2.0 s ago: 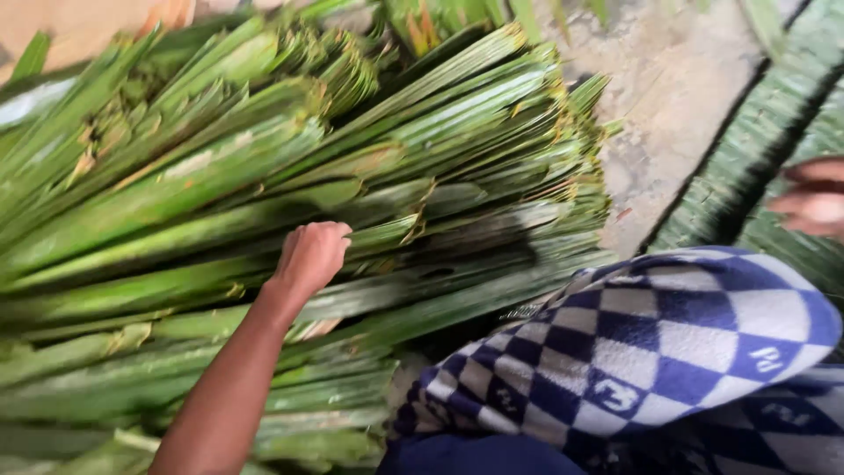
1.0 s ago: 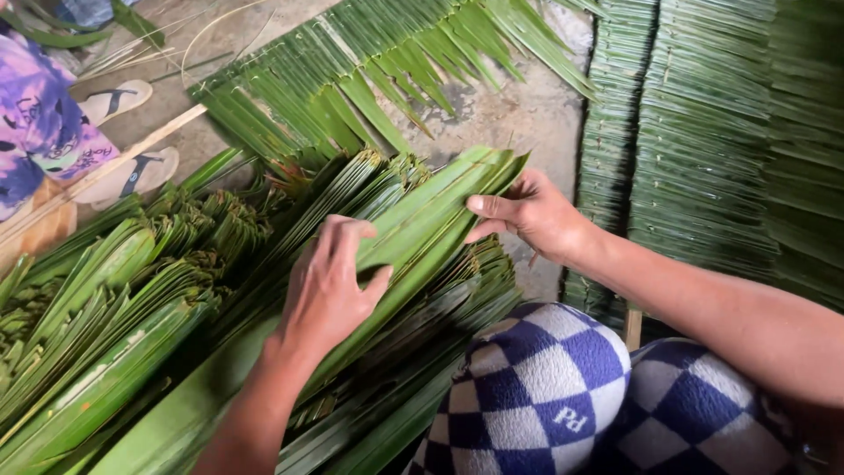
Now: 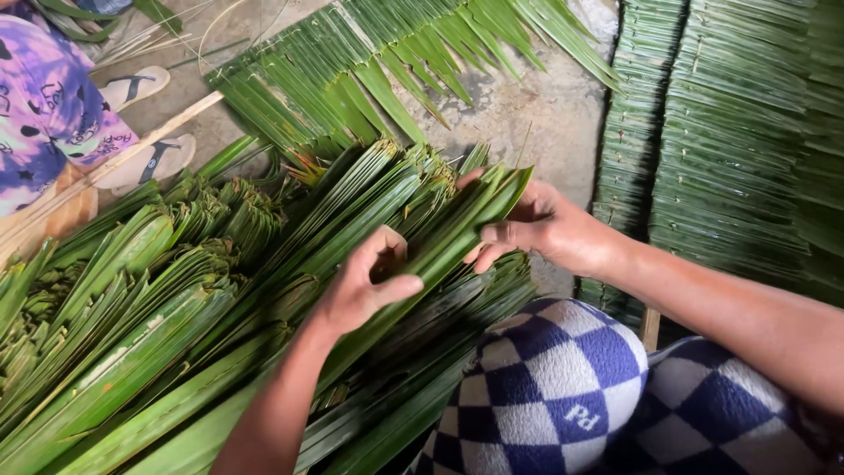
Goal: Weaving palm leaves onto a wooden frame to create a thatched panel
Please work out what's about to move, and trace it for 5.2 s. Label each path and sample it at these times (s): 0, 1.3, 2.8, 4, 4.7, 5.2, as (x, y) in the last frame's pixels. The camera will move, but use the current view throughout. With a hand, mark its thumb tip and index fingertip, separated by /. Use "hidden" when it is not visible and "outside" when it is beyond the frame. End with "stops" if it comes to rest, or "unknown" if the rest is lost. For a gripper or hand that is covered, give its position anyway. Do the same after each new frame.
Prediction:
bunch of long green palm leaves: (336, 350) (366, 337) (460, 267) (617, 273) (643, 275) (652, 269)
left hand: (421, 281)/(405, 257) (422, 263)/(430, 238) (534, 234)/(531, 193) (648, 289)/(627, 283) (660, 269)/(635, 255) (673, 268)/(644, 252)
right hand: (485, 235)/(461, 182) (501, 207)/(494, 201) (606, 158)/(600, 168) (794, 344)/(786, 365) (757, 315)/(758, 318) (683, 274)/(676, 277)

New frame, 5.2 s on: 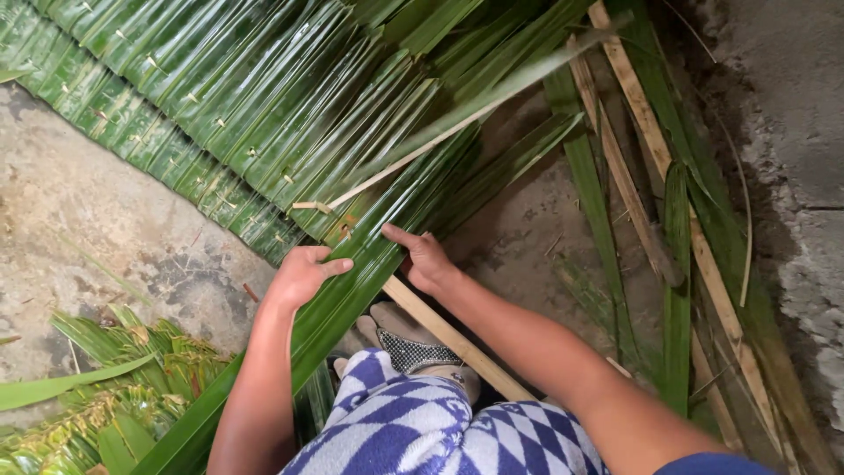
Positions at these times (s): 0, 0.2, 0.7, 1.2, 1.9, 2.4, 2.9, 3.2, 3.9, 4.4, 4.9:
bunch of long green palm leaves: (359, 270) (357, 269) (325, 296) (325, 304) (347, 275) (366, 240) (396, 217) (401, 217) (400, 214) (408, 222) (403, 218)
left hand: (362, 270)/(336, 259) (359, 270)/(333, 259) (370, 334)/(326, 302) (377, 339)/(319, 313) (381, 298)/(320, 288) (360, 254)/(349, 255) (373, 237)/(365, 232) (372, 243)/(363, 238) (364, 247)/(356, 242) (333, 257)/(351, 251) (341, 248)/(343, 245)
right hand: (382, 229)/(385, 224) (375, 234)/(385, 226) (365, 244)/(382, 235) (363, 245)/(378, 237) (370, 234)/(383, 229) (366, 238)/(377, 234) (419, 262)/(440, 295) (526, 135)/(491, 143) (382, 227)/(402, 218) (390, 241)/(402, 229) (382, 243)/(390, 229)

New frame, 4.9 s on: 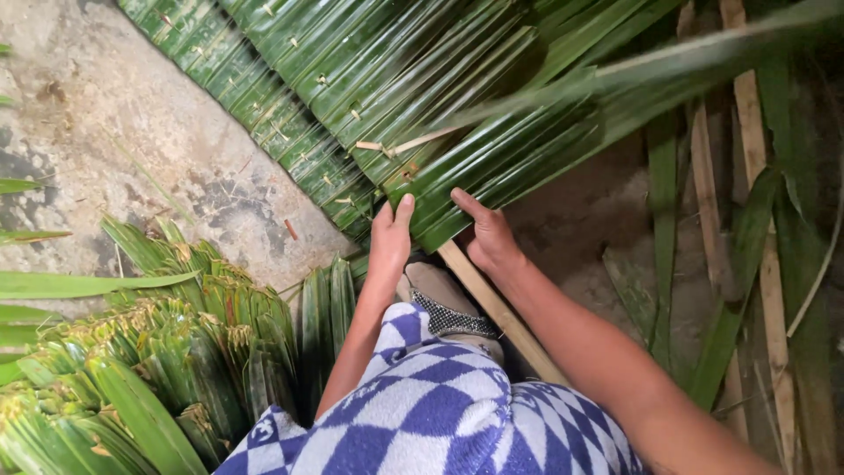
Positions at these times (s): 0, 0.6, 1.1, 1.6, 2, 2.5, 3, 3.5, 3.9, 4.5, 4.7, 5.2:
bunch of long green palm leaves: (475, 174) (481, 195) (475, 174) (473, 172) (476, 171) (475, 167) (475, 168) (501, 161) (506, 152) (490, 162) (488, 160) (495, 156)
long thin binding strip: (633, 69) (633, 69) (633, 69) (633, 69) (633, 69) (633, 69) (633, 69) (730, 75) (727, 74) outside outside outside
left hand: (408, 193)/(404, 192) (415, 227)/(410, 229) (397, 204)/(396, 209) (400, 203)/(405, 209) (402, 201)/(407, 209) (398, 198)/(404, 209) (418, 209)/(410, 203) (493, 113)/(493, 112) (508, 118)/(508, 111) (491, 64)/(481, 50) (484, 104)/(472, 87) (477, 135)/(477, 98)
right hand: (449, 196)/(458, 184) (465, 205)/(478, 201) (452, 193)/(449, 198) (444, 177)/(465, 182) (449, 180)/(457, 188) (437, 175)/(452, 179) (437, 181)/(452, 174) (448, 169)/(459, 182) (445, 165)/(463, 172) (436, 172)/(452, 185) (437, 173)/(453, 183) (437, 161)/(457, 181)

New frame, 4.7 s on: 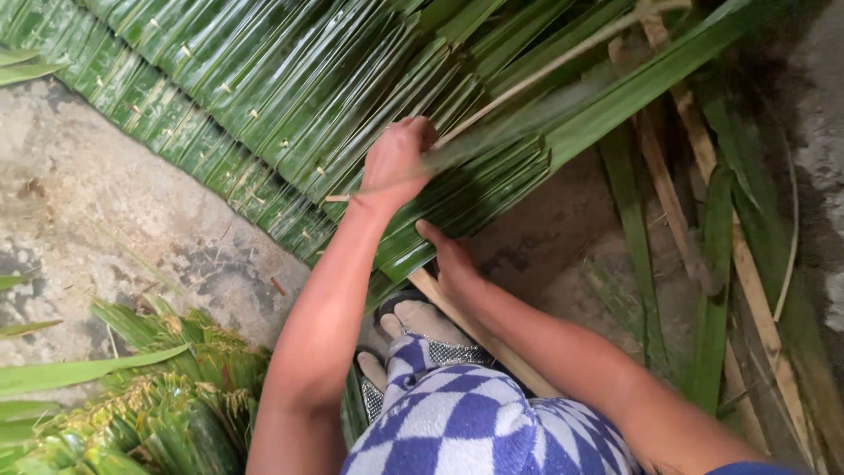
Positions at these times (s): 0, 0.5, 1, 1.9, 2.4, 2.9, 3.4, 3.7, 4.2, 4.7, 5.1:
bunch of long green palm leaves: (455, 198) (461, 193) (439, 198) (430, 205) (427, 204) (424, 205) stops
thatched palm panel on wooden slat: (310, 82) (310, 82) (310, 82) (310, 82) (310, 82) (310, 82) (310, 82) (310, 82) (310, 82) (310, 82) (311, 99)
long thin binding strip: (587, 46) (566, 49) (535, 76) stops
left hand: (442, 150)/(428, 137) (441, 176)/(435, 144) (367, 276)/(360, 268) (350, 236)/(358, 238) (347, 227)/(341, 239) (309, 273)/(316, 260) (341, 268)/(319, 255) (328, 264)/(330, 250) (341, 243)/(346, 244) (326, 266)/(344, 262) (355, 234)/(334, 221)
right hand: (409, 218)/(426, 223) (408, 206)/(430, 220) (402, 214)/(426, 221) (393, 222)/(408, 219) (391, 225)/(404, 221) (380, 226)/(398, 223) (385, 222)/(399, 224) (383, 219)/(398, 220) (374, 229)/(392, 227) (372, 230)/(392, 223) (366, 228)/(390, 218)

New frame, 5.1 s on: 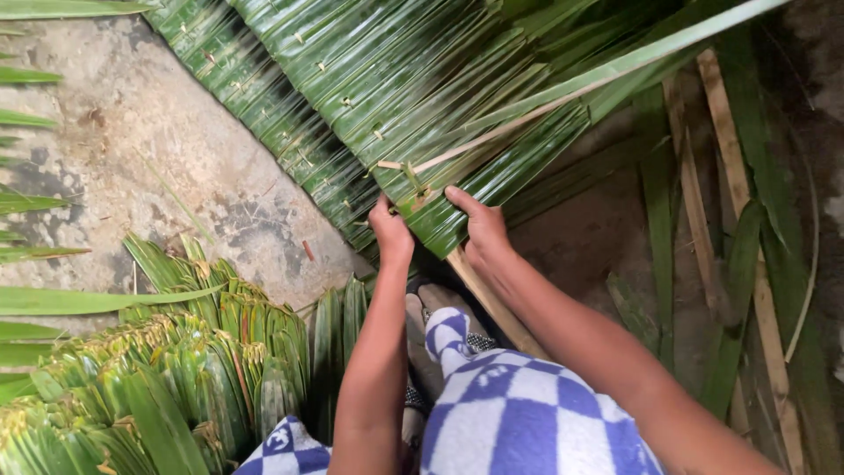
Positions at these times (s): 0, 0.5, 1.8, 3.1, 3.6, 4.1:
bunch of long green palm leaves: (493, 178) (492, 175) (489, 178) (471, 173) (464, 166) (465, 162)
left hand: (424, 199)/(407, 183) (428, 197)/(421, 196) (412, 176)/(425, 179) (407, 221)/(413, 228) (408, 214)/(411, 219) (394, 185)/(392, 190)
right hand: (444, 191)/(463, 189) (446, 190)/(464, 188) (444, 192)/(464, 191) (432, 185)/(441, 190) (428, 176)/(441, 179) (431, 174)/(442, 180)

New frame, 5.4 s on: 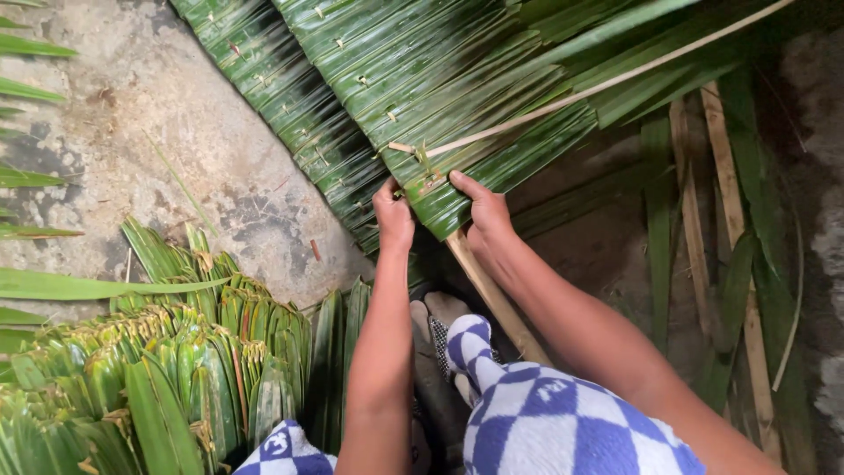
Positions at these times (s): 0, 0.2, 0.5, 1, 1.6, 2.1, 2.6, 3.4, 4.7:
left hand: (425, 187)/(418, 176) (430, 183)/(421, 175) (425, 190)/(422, 187) (410, 175)/(415, 176) (414, 169)/(419, 169) (412, 169)/(418, 168) (414, 167)/(420, 166) (414, 172)/(420, 170) (418, 177)/(424, 172)

